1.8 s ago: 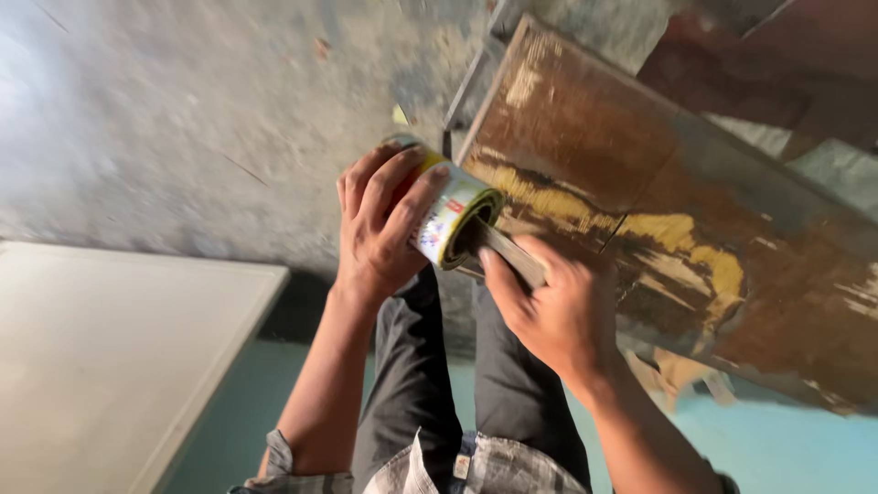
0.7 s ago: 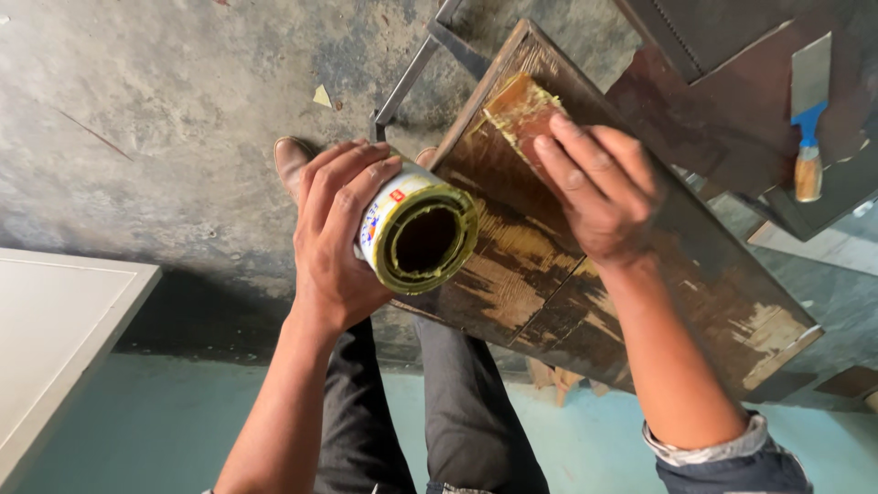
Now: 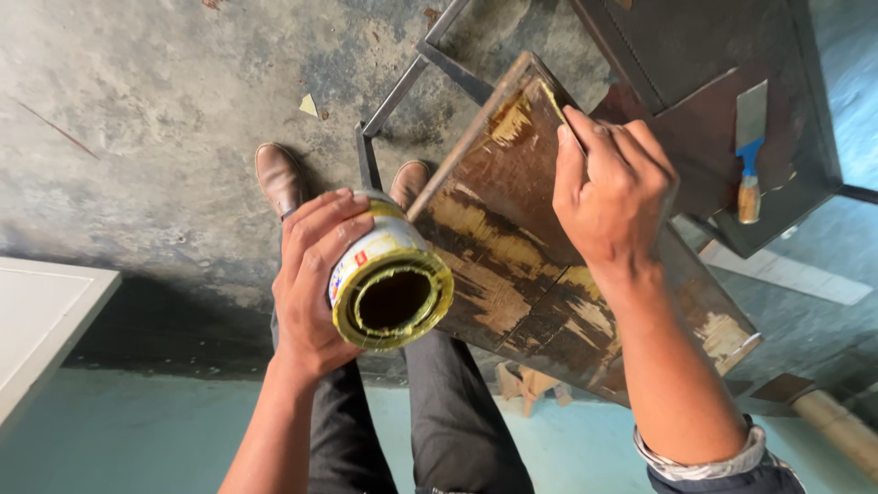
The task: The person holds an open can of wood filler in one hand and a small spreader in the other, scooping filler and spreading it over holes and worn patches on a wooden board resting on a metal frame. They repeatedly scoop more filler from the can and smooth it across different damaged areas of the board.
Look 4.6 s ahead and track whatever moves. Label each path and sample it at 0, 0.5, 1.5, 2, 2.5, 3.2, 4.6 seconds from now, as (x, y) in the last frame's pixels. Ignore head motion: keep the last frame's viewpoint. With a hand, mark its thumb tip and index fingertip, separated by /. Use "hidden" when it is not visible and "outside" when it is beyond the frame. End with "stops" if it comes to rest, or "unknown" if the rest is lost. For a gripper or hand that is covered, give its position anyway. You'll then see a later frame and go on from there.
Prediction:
open white and yellow filler can: (384, 279) (295, 336) (276, 349) (220, 377) (182, 391) (49, 456) (263, 475)
flat brown spreader: (562, 117) (452, 250) (555, 163) (560, 151) (434, 353) (467, 170) (428, 339)
left hand: (410, 279)/(364, 217) (338, 336)/(265, 277) (322, 350)/(242, 297) (274, 376)/(174, 330) (237, 388)/(131, 336) (185, 431)/outside (317, 460)/(208, 462)
right hand: (570, 127)/(574, 115) (485, 263)/(459, 246) (556, 165)/(575, 173) (559, 155)/(580, 159) (465, 391)/(453, 371) (456, 200)/(455, 171) (461, 362)/(424, 352)

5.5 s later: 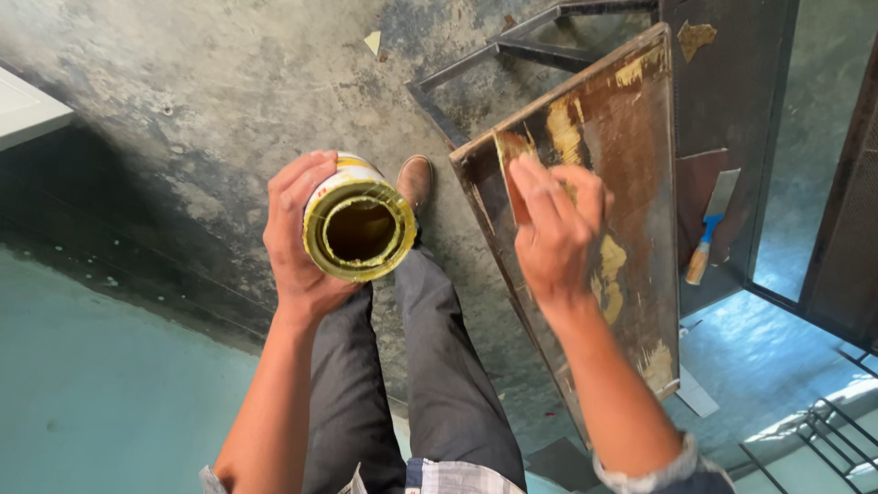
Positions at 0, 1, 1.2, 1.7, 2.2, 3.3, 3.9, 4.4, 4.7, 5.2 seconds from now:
open white and yellow filler can: (355, 218) (389, 217) (392, 189) (472, 182) (493, 196) (592, 187) (529, 164) (414, 226) (386, 236) (271, 305)
flat brown spreader: (517, 167) (529, 172) (549, 191) (635, 263) (562, 243) (674, 263) (823, 210) (646, 114) (688, 71) (563, 139)
left hand: (392, 227)/(332, 166) (422, 231)/(374, 155) (413, 209)/(377, 132) (483, 205)/(465, 110) (476, 194)/(510, 144) (592, 210)/(606, 122) (541, 179)/(527, 107) (457, 247)/(394, 172) (438, 256)/(355, 187) (335, 308)/(228, 263)
right hand: (518, 201)/(503, 193) (520, 201)/(520, 184) (539, 210)/(531, 202) (624, 274)/(649, 268) (547, 232)/(568, 231) (679, 273)/(706, 279) (809, 228)/(838, 240) (663, 142)/(652, 118) (704, 97)/(701, 83) (571, 155)/(570, 131)

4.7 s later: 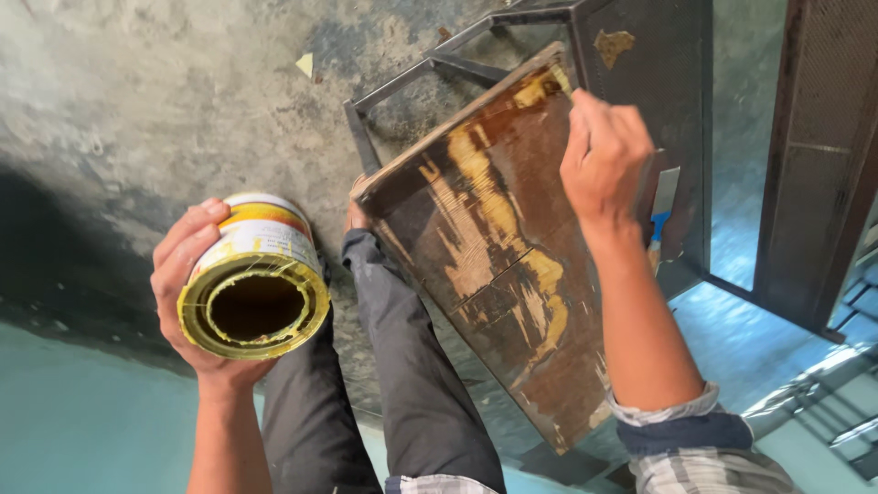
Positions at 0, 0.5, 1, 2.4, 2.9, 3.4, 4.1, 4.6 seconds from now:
open white and yellow filler can: (255, 279) (149, 354) (127, 415) (298, 477) (300, 475) (292, 481) (367, 444) (426, 409)
flat brown spreader: (567, 89) (453, 163) (378, 235) (425, 276) (595, 185) (488, 171) (504, 376) (494, 442)
left hand: (320, 290)/(211, 236) (224, 349)/(93, 319) (190, 407)/(73, 387) (345, 452)/(262, 469) (343, 454)/(268, 464) (338, 462)/(258, 474) (388, 425)/(336, 430) (429, 403)/(428, 401)
right hand: (584, 113)/(581, 100) (462, 177)/(458, 154) (412, 253)/(372, 234) (454, 292)/(430, 278) (598, 190)/(621, 171) (505, 174)/(501, 165) (531, 387)/(508, 379) (482, 438)/(485, 426)

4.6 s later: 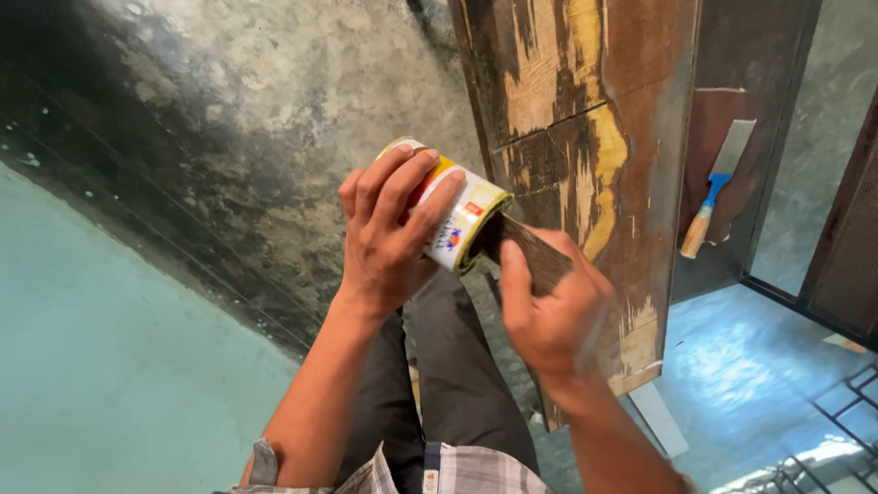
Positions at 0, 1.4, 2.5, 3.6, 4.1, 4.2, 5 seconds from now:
open white and yellow filler can: (446, 209) (406, 154) (287, 243) (350, 274) (335, 281) (326, 285) (352, 278)
flat brown spreader: (528, 252) (502, 68) (464, 69) (508, 171) (535, 92) (518, 64) (552, 225)
left hand: (446, 219)/(457, 174) (439, 162)/(377, 104) (333, 240)/(246, 201) (389, 283)/(326, 234) (370, 285)/(308, 246) (363, 291)/(299, 251) (389, 285)/(330, 238)
right hand: (515, 243)/(521, 232) (517, 90)/(511, 76) (456, 122)/(456, 91) (510, 185)/(505, 163) (564, 88)/(542, 82) (562, 67)/(545, 65) (585, 234)/(550, 217)

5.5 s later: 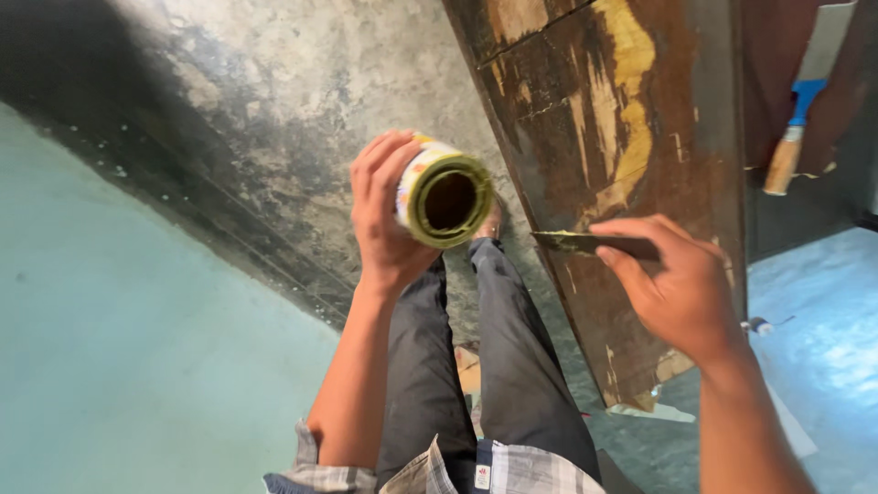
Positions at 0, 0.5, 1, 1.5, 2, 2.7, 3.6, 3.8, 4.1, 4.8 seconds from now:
open white and yellow filler can: (438, 192) (507, 213) (512, 212) (535, 157) (452, 129) (296, 216) (312, 265) (329, 270) (316, 285) (312, 306)
flat brown spreader: (597, 244) (588, 255) (588, 243) (690, 217) (679, 115) (535, 131) (585, 247) (539, 135) (512, 106) (560, 221)
left hand: (469, 204)/(415, 146) (520, 225)/(520, 179) (527, 219)/(502, 171) (564, 177)/(507, 107) (459, 130)/(417, 98) (352, 205)/(264, 200) (368, 253)/(283, 247) (379, 260)/(300, 253) (371, 277)/(291, 270) (364, 299)/(289, 289)
right hand: (604, 255)/(594, 234) (575, 242)/(584, 232) (582, 245)/(588, 234) (692, 231)/(709, 222) (688, 144)/(697, 125) (564, 158)/(542, 138) (609, 249)/(577, 233) (596, 160)/(554, 148) (555, 121)/(530, 122) (579, 248)/(570, 241)

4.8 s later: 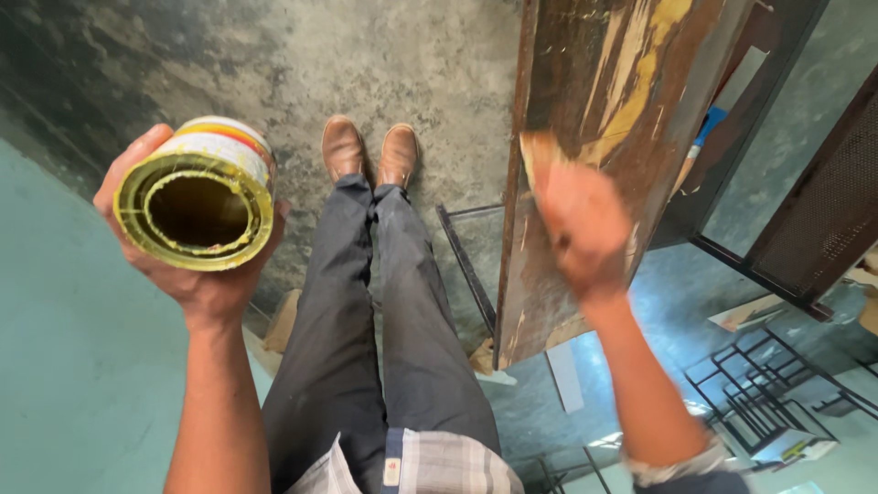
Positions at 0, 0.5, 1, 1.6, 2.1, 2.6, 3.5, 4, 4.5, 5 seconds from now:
open white and yellow filler can: (199, 195) (195, 185) (178, 193) (167, 189) (184, 189) (208, 190) (265, 245) (262, 299) (254, 311) (265, 351)
flat brown spreader: (543, 167) (547, 182) (551, 146) (559, 83) (533, 242) (532, 168) (545, 226) (543, 260) (529, 150) hidden
left hand: (289, 203)/(158, 158) (283, 200)/(156, 152) (264, 195)/(137, 166) (256, 191)/(123, 159) (275, 196)/(147, 153) (292, 205)/(176, 155) (335, 246)/(235, 218) (331, 291)/(234, 275) (325, 303)/(223, 291) (331, 335)/(238, 337)
right hand: (552, 202)/(551, 191) (582, 176)/(565, 169) outside (594, 98)/(561, 78) (541, 260)/(537, 249) (547, 194)/(546, 188) (566, 254)/(557, 238) (562, 273)/(554, 269) (566, 173)/(547, 167) unknown

